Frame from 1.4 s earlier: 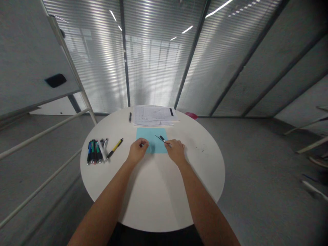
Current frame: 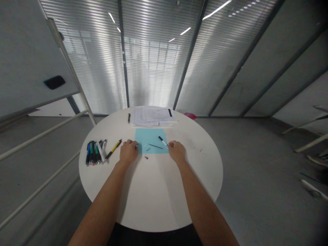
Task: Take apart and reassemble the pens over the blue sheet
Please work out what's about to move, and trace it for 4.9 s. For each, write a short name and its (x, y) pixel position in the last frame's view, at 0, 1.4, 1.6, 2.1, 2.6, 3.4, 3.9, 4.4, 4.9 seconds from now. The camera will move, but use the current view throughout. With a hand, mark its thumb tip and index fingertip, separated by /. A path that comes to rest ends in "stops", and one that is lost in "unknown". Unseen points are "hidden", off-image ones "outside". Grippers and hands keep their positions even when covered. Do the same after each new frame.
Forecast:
white pen barrel with black grip: (163, 141) (169, 134) (163, 141) (161, 144) (162, 143) (153, 146) stops
thin ink refill: (155, 146) (155, 146) (155, 146) (156, 145) (149, 141) (140, 137) (136, 137) (140, 138) (143, 138)
small metal pen tip: (147, 158) (139, 157) stops
left hand: (136, 147)/(138, 145) (137, 146)/(138, 145) (137, 146)/(139, 144) (137, 146)/(140, 145) (152, 146)/(153, 147) (145, 138)/(145, 142) (141, 136)/(141, 139) (147, 139)/(145, 141) (149, 142)/(149, 142)
right hand: (170, 145)/(169, 145) (172, 141)/(171, 138) (166, 145)/(166, 143) (162, 147)/(163, 147) (156, 144)/(156, 147) (154, 147)/(159, 154) (154, 148)/(158, 155) (155, 148)/(159, 155) (155, 148)/(154, 149)

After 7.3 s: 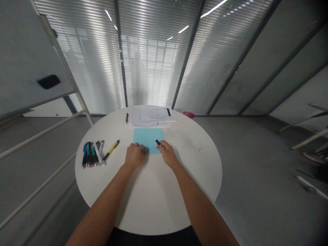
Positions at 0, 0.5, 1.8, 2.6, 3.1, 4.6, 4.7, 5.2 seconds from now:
white pen barrel with black grip: (160, 144) (158, 147) (158, 142) (161, 141) (161, 141) (161, 153) (161, 153) (161, 151)
left hand: (145, 150)/(146, 149) (139, 140)/(142, 143) (149, 145)/(148, 148) (150, 146)/(149, 148) (151, 147)/(150, 149) (135, 148)/(137, 154) (138, 145)/(138, 150) (144, 146)/(143, 148)
right hand: (160, 146)/(157, 149) (160, 149)/(157, 149) (162, 140)/(164, 133) (164, 137)/(170, 130) (161, 138)/(157, 140) (161, 146)/(159, 148) stops

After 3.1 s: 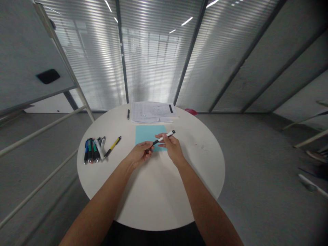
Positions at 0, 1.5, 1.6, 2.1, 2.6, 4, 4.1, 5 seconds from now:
white pen barrel with black grip: (163, 137) (163, 150) (163, 150) (163, 147) (163, 144) (154, 141) stops
thin ink refill: (149, 149) (140, 147) (141, 147) hidden hidden (144, 148) (144, 148) hidden
left hand: (153, 144)/(152, 145) (137, 144)/(138, 151) (140, 142)/(140, 147) (146, 143)/(145, 144) (147, 137)/(147, 137) (144, 134)/(144, 132) (144, 134)/(144, 132) (147, 136)/(147, 134)
right hand: (163, 135)/(159, 137) (163, 143)/(161, 145) (163, 142)/(161, 144) (164, 141)/(163, 143) (168, 139)/(163, 139) (157, 144)/(156, 143) stops

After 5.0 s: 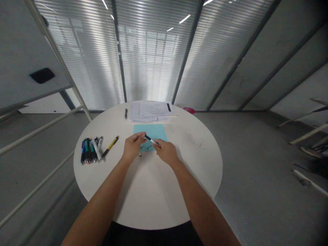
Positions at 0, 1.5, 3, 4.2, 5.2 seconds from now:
white pen barrel with black grip: (152, 141) (158, 136) (155, 139) (155, 139) (153, 141)
left hand: (145, 135)/(145, 133) (136, 142)/(132, 145) (141, 142)/(141, 143) (133, 144)/(135, 144) (134, 145)/(137, 145)

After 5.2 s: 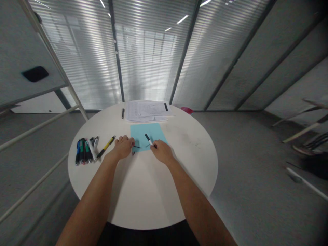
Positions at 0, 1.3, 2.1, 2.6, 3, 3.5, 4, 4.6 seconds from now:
thin ink refill: (136, 146) (143, 145) (136, 134) (126, 132) (127, 132) (127, 132) (130, 132) (140, 134)
left hand: (130, 145)/(133, 145) (137, 144)/(139, 146) (141, 136)/(144, 139) (130, 130)/(133, 132) (130, 130)/(132, 132) (129, 130)/(132, 132) (136, 132)/(140, 134) (145, 138)/(147, 135)
right hand: (152, 146)/(153, 149) (152, 142)/(152, 143) (147, 142)/(147, 143) (150, 145)/(149, 146) (150, 146)/(149, 148) (150, 146)/(149, 147) stops

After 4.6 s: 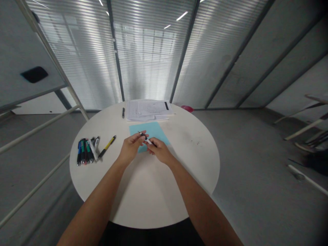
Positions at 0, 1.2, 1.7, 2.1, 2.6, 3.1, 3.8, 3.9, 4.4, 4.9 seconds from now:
white pen barrel with black grip: (149, 141) (148, 143) (153, 136) (153, 136) (152, 135) (148, 140) (149, 142) stops
left hand: (146, 137)/(148, 135) (137, 142)/(139, 143) (145, 140)/(146, 138) (146, 140)/(149, 142) (143, 136)/(144, 138) (139, 133)/(139, 134) (137, 133)/(138, 133) (137, 133)/(138, 134) stops
right hand: (147, 145)/(148, 147) (150, 146)/(150, 145) (150, 141)/(150, 143) (150, 140)/(149, 142) (151, 139)/(150, 137) (149, 143)/(145, 137) stops

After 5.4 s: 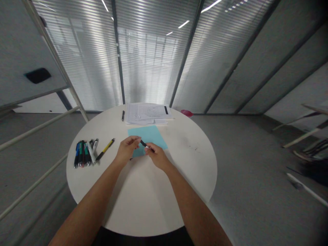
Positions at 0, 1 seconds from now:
left hand: (141, 140)/(141, 139) (132, 140)/(133, 137)

